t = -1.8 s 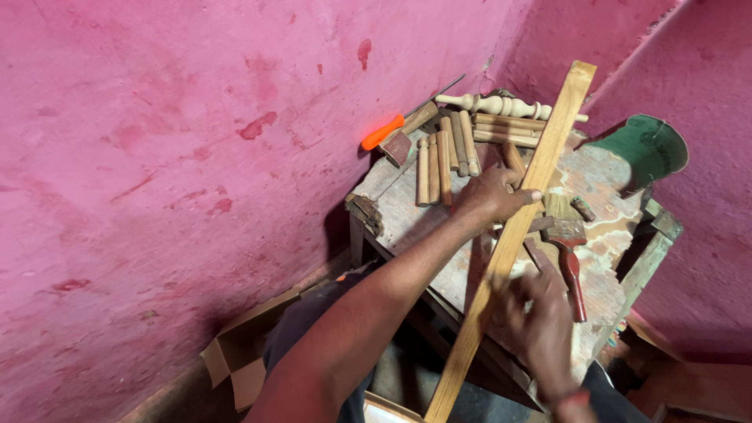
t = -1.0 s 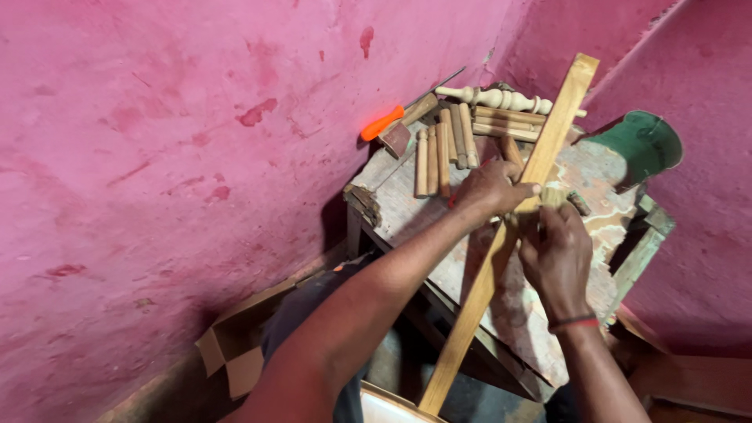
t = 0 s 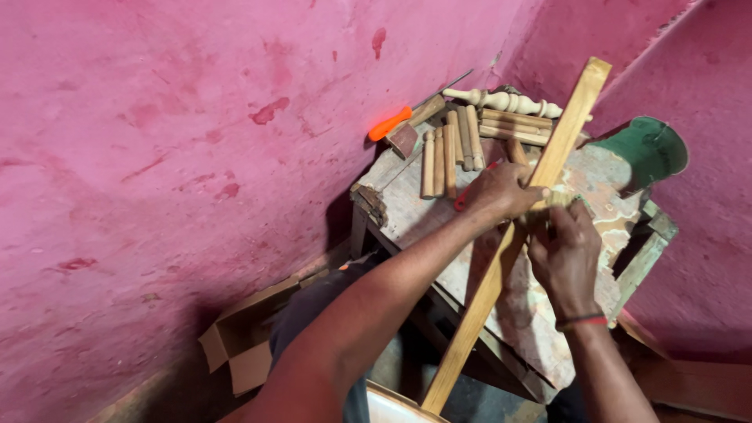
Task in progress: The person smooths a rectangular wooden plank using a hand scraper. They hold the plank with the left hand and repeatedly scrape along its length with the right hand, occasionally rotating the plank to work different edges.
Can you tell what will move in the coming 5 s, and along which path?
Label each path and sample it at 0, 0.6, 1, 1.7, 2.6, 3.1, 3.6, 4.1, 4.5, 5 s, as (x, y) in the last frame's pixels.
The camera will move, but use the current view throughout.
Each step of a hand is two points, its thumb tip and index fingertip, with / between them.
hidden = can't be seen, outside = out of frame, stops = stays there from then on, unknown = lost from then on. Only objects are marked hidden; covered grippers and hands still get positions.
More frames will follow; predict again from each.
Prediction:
long wooden plank: (511, 242) (509, 246) (510, 239) (511, 241) (512, 249) (512, 249) (545, 261) (548, 242) (549, 267) (513, 261)
small flat hand scraper: (537, 216) (532, 219) (539, 214) (521, 254) (542, 216) (623, 246) (662, 241) (665, 232) (678, 229) (606, 239)
left hand: (549, 194)/(534, 182) (551, 195)/(529, 189) (549, 190)/(534, 188) (548, 191)/(527, 183) (551, 197)/(530, 195) (553, 226)/(528, 217) (598, 206)/(594, 210) (583, 212)/(579, 219) (612, 231)/(593, 260) (554, 237)/(561, 255)
right hand: (537, 234)/(533, 229) (525, 230)/(529, 232) (529, 229)/(535, 227) (523, 261)/(517, 254) (538, 221)/(544, 220) (637, 248)/(635, 245) (657, 243)/(650, 236) (665, 244)/(666, 232) (674, 235)/(671, 222) (602, 248)/(597, 233)

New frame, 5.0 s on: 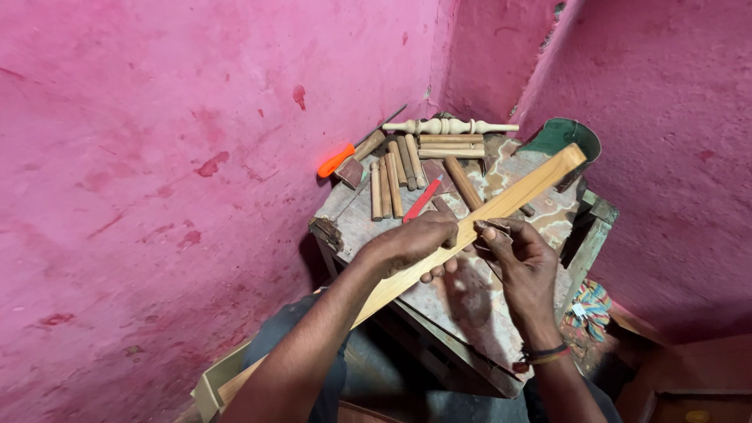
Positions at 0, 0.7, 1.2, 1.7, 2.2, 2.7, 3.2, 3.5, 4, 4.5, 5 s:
small flat hand scraper: (493, 227) (467, 237) (504, 208) (489, 226) (467, 234) (505, 211) (513, 210) (507, 207) (506, 216) (476, 232) (464, 239)
left hand: (455, 234)/(469, 248) (442, 199)/(445, 255) (441, 189)/(449, 256) (438, 191)/(447, 262) (435, 191)/(444, 261) (435, 191)/(448, 262) (436, 192)/(446, 258) (435, 188)/(451, 256) (439, 193)/(450, 250) (436, 193)/(450, 243) (439, 190)/(453, 253)
right hand: (491, 235)/(488, 223) (461, 243)/(467, 238) (494, 211)/(500, 210) (486, 226)/(489, 230) (466, 245)/(476, 244) (497, 212)/(505, 219) (503, 204)/(511, 220) (496, 206)/(509, 220) (490, 216)/(497, 228) (469, 239)/(475, 246) (457, 248)/(465, 247)

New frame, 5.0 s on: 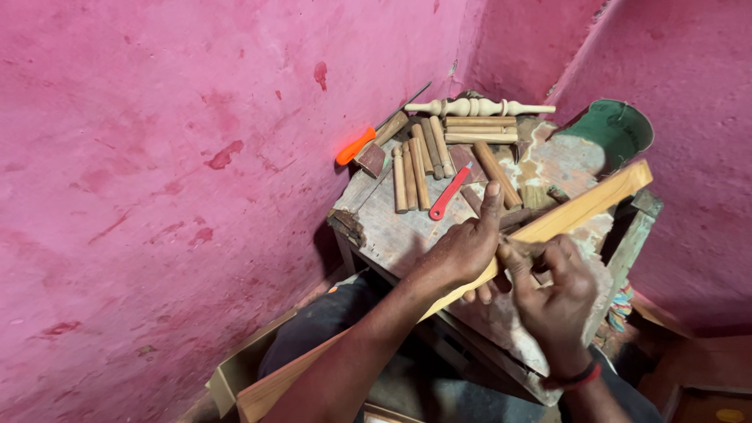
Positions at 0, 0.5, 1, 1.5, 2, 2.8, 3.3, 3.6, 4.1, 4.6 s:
long wooden plank: (489, 270) (490, 261) (491, 266) (485, 267) (481, 271) (483, 267) (470, 278) (482, 267) (465, 277) (468, 278)
small flat hand scraper: (517, 244) (545, 219) (569, 208) (557, 219) (509, 249) (523, 241) (497, 261) (533, 236) (489, 261) (500, 254)
left hand: (498, 189)/(499, 257) (493, 183)/(506, 245) (494, 189)/(499, 240) (490, 193)/(495, 255) (488, 190)/(481, 244) (480, 191)/(490, 258) (483, 183)/(485, 258) (478, 194)/(493, 259) (482, 176)/(474, 230) (481, 185)/(480, 237)
right hand: (509, 255)/(518, 253) (537, 223)/(547, 225) (563, 210)/(572, 220) (551, 218)/(557, 238) (502, 258)/(513, 260) (515, 239)/(520, 243) (488, 275)/(495, 265) (523, 235)/(527, 234) (478, 273)/(488, 260) (488, 260)/(500, 252)

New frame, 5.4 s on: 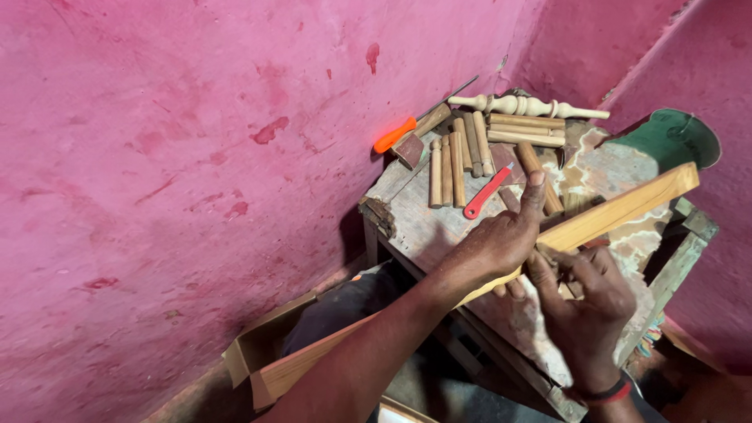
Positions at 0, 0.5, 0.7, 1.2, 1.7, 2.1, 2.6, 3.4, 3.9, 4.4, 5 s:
long wooden plank: (513, 273) (521, 258) (522, 261) (504, 272) (521, 262) (514, 269) (525, 258) (514, 272) (524, 262) (525, 263) (513, 270)
small flat hand scraper: (550, 253) (572, 226) (572, 232) (542, 251) (558, 238) (549, 247) (579, 224) (551, 247) (581, 223) (596, 219) (549, 246)
left hand: (549, 170)/(524, 228) (535, 173)/(532, 226) (528, 185)/(528, 226) (546, 163)/(521, 228) (540, 167)/(527, 246) (538, 170)/(528, 251) (534, 173)/(536, 237) (543, 169)/(526, 224) (531, 177)/(542, 247) (538, 173)/(540, 245) (537, 173)/(525, 240)
right hand: (536, 266)/(551, 260) (564, 229)/(571, 231) (563, 234)/(572, 230) (531, 266)/(543, 263) (552, 243)/(566, 248) (545, 253)/(560, 251) (571, 225)/(579, 230) (542, 249)/(555, 246) (572, 228)/(581, 233) (579, 227)/(587, 228) (539, 249)/(551, 249)

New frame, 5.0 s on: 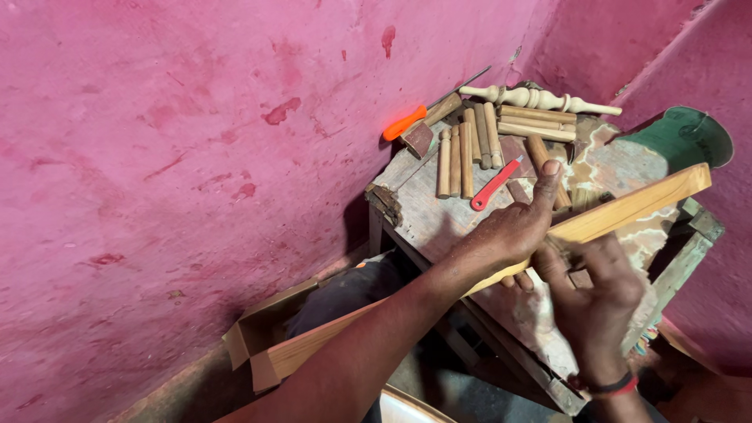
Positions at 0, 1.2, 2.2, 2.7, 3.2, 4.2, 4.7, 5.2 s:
long wooden plank: (523, 264) (533, 258) (533, 253) (534, 252) (535, 252) (516, 265) (517, 259) (519, 247)
small flat hand scraper: (559, 242) (584, 234) (586, 222) (606, 212) (601, 215) (552, 246) (553, 244) (577, 230)
left hand: (554, 167)/(535, 235) (551, 173)/(546, 235) (547, 168)/(546, 245) (551, 167)/(546, 232) (550, 169)/(541, 243) (562, 164)/(528, 201) (558, 152)/(527, 198) (550, 152)/(529, 175)
right hand: (549, 245)/(561, 245) (575, 242)/(587, 243) (577, 225)/(583, 232) (594, 226)/(601, 228) (592, 225)/(600, 225) (542, 252)/(556, 248) (544, 254)/(558, 251) (561, 236)/(573, 233)

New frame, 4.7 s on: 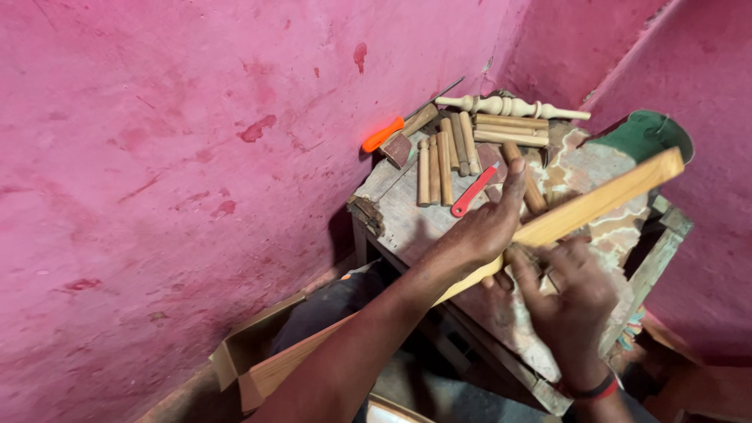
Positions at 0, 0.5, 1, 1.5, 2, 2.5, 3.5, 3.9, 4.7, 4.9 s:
long wooden plank: (493, 266) (496, 253) (495, 252) (491, 257) (489, 257) (493, 265) (486, 261) (490, 258) (492, 256) (496, 247)
small flat hand scraper: (528, 249) (549, 234) (572, 218) (579, 217) (562, 224) (543, 239) (517, 255) (524, 253) (552, 239) (563, 227)
left hand: (524, 160)/(502, 204) (518, 160)/(504, 181) (505, 162)/(511, 206) (506, 163)/(517, 221) (502, 163)/(518, 230) (507, 170)/(514, 178) (515, 160)/(520, 163) (511, 155)/(523, 180) (510, 157)/(527, 223) (507, 151)/(514, 158)
right hand: (520, 259)/(533, 255) (534, 241)/(546, 238) (555, 225)/(565, 225) (566, 220)/(571, 221) (543, 229)/(555, 233) (534, 244)/(549, 253) (513, 252)/(526, 255) (522, 250)/(539, 255) (539, 243)/(549, 243) (549, 236)/(562, 233)

